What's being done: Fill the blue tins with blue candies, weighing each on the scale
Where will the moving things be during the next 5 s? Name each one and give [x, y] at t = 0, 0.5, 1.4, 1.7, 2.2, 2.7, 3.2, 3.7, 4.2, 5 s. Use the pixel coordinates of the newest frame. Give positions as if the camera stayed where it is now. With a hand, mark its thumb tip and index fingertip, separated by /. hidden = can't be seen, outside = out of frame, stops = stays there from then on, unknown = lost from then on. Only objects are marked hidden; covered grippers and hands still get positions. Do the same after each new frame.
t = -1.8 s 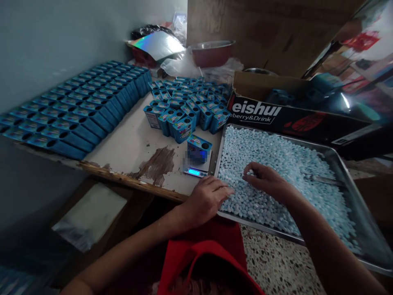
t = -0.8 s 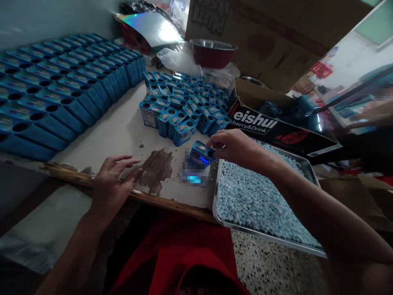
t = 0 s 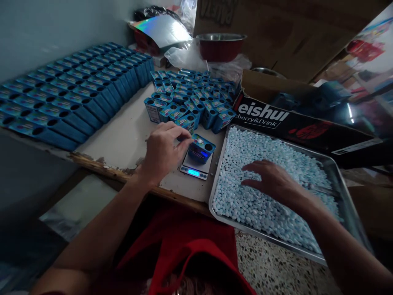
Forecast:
left hand: [191, 139]/[189, 140] [202, 141]/[200, 140] [170, 145]/[169, 144] [167, 149]/[166, 147] [148, 157]/[146, 156] [146, 156]/[144, 157] [145, 157]/[144, 156] [143, 156]/[144, 156] [144, 157]/[144, 157] [163, 148]/[163, 140]
right hand: [242, 181]/[241, 172] [236, 183]/[233, 185] [211, 146]/[207, 144] [223, 147]/[213, 144] [234, 192]/[230, 188] [240, 176]/[237, 176] [229, 158]/[229, 155] [210, 146]/[209, 142] [239, 151]/[240, 148] [235, 157]/[235, 156]

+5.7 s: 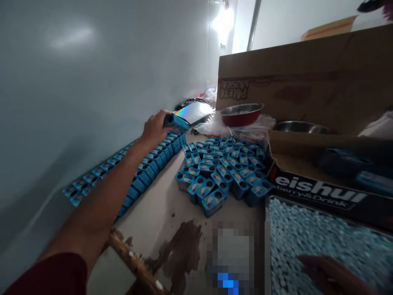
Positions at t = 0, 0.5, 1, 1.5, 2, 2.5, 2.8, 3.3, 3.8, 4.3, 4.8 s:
blue candy tin: [176, 123] [126, 195] [113, 232] stops
blue candy tin: [185, 181] [185, 181] [185, 181] [170, 191] [228, 246] [235, 244] stops
handful of pale blue candies: hidden hidden hidden hidden hidden hidden hidden outside [260, 254] [255, 255] [237, 249]
left hand: [170, 130]/[170, 118] [111, 190]/[128, 185] [132, 223]/[146, 200] [173, 195]/[167, 185] [239, 272]/[235, 254] [191, 254]/[191, 240] [193, 251]/[194, 242] [198, 246]/[200, 231] [208, 242]/[210, 220] [193, 238]/[194, 223] [184, 233]/[184, 222]

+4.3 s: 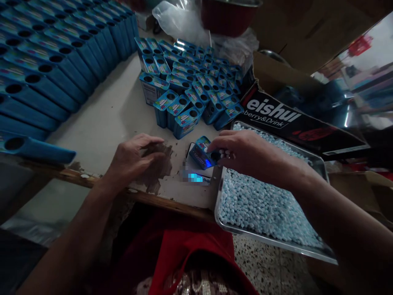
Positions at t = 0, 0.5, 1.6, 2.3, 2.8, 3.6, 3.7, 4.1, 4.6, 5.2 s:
blue candy tin: [203, 153] [203, 153] [203, 153] [203, 153] [203, 153] [203, 153] [203, 153] [203, 153] [208, 160] [47, 126]
blue candy tin: [186, 122] [186, 122] [186, 122] [186, 122] [186, 122] [186, 122] [186, 122] [186, 122] [186, 122] [190, 129]
handful of pale blue candies: [225, 154] [214, 150] hidden hidden hidden hidden hidden hidden hidden hidden
left hand: [166, 153]/[165, 142] [154, 150]/[152, 142] [121, 146]/[123, 142] [218, 150]/[223, 147] [214, 149]/[218, 146] [187, 145]/[190, 141] [183, 146]/[186, 141] [186, 143]/[188, 138] [205, 156]/[218, 153] [30, 116]/[56, 109]
right hand: [222, 157]/[207, 156] [222, 151]/[215, 148] [250, 165]/[249, 162] [229, 158]/[227, 155] [224, 158]/[221, 159] [238, 174]/[232, 174] [245, 164]/[239, 162] [227, 154]/[214, 153] [236, 138]/[231, 137] [198, 128]/[201, 131]

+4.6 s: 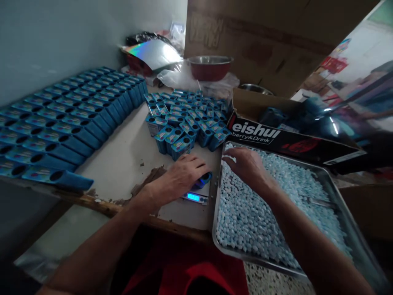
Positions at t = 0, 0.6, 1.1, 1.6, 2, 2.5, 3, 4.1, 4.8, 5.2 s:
blue candy tin: [201, 179] [75, 162] [87, 174] [86, 173] stops
blue candy tin: [182, 147] [185, 153] [204, 178] stops
handful of pale blue candies: hidden hidden hidden hidden [245, 194] [227, 173] [222, 174] [216, 180] hidden hidden
left hand: [198, 175]/[210, 171] [72, 155]/[89, 149] [95, 169]/[91, 165] [131, 168]/[129, 161] [161, 174]/[161, 167] [183, 181]/[184, 165] [173, 179]/[177, 164] [201, 173]/[201, 170] [204, 174]/[205, 168] [207, 174]/[205, 171]
right hand: [226, 157]/[223, 156] [191, 152]/[196, 154] [209, 184]/[212, 179] [238, 214]/[230, 202] [241, 199]/[239, 198] [223, 179]/[221, 178] [213, 177]/[203, 175] [217, 185]/[219, 180] [236, 190]/[234, 185] [237, 184]/[234, 181]

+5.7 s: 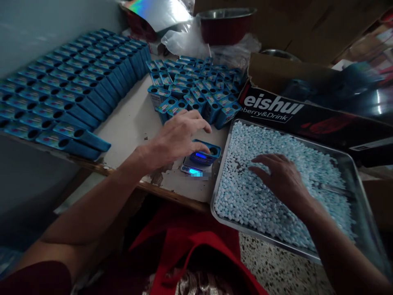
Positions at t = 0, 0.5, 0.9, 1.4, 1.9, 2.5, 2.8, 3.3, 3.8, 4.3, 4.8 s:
blue candy tin: [206, 152] [197, 149] [154, 142] [99, 132] [94, 128] stops
blue candy tin: [177, 110] [177, 110] [177, 117] [202, 145] [207, 148] stops
handful of pale blue candies: hidden hidden hidden hidden hidden [248, 174] [251, 166] [226, 140] [225, 137] [253, 165] [241, 149]
left hand: [207, 147]/[211, 132] [188, 146]/[199, 139] unknown
right hand: [247, 167]/[248, 166] [219, 126]/[216, 120] [185, 109]/[184, 110] [207, 146]/[211, 148] [234, 192]/[230, 171] [243, 180]/[239, 178] [245, 174]/[242, 172] [222, 148]/[215, 145] [217, 144]/[216, 142] [251, 168]/[250, 159] [234, 141]/[232, 144]

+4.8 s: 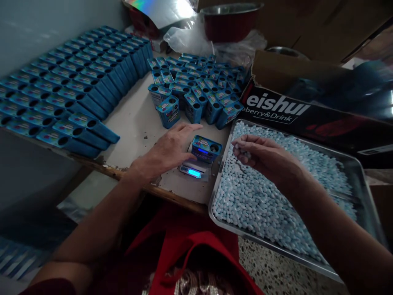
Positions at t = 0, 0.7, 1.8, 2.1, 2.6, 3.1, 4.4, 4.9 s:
blue candy tin: [206, 149] [241, 148] [223, 140] [197, 147] stops
handful of pale blue candies: [242, 151] [239, 163] [238, 165] [241, 162] [243, 163] [215, 136] [232, 139] [230, 150]
left hand: [194, 155]/[202, 126] [245, 148]/[256, 155] [222, 148]/[219, 130] [199, 152]/[193, 138] [159, 140]/[154, 127] [150, 145]/[145, 132] [161, 155]/[160, 141] [177, 151]/[174, 133]
right hand: [235, 142]/[233, 145] [254, 146]/[245, 149] [242, 153]/[239, 155] [239, 153]/[236, 150] [238, 155]/[237, 159] [206, 145]/[206, 143] [229, 142]/[230, 134] [222, 139]/[223, 146]

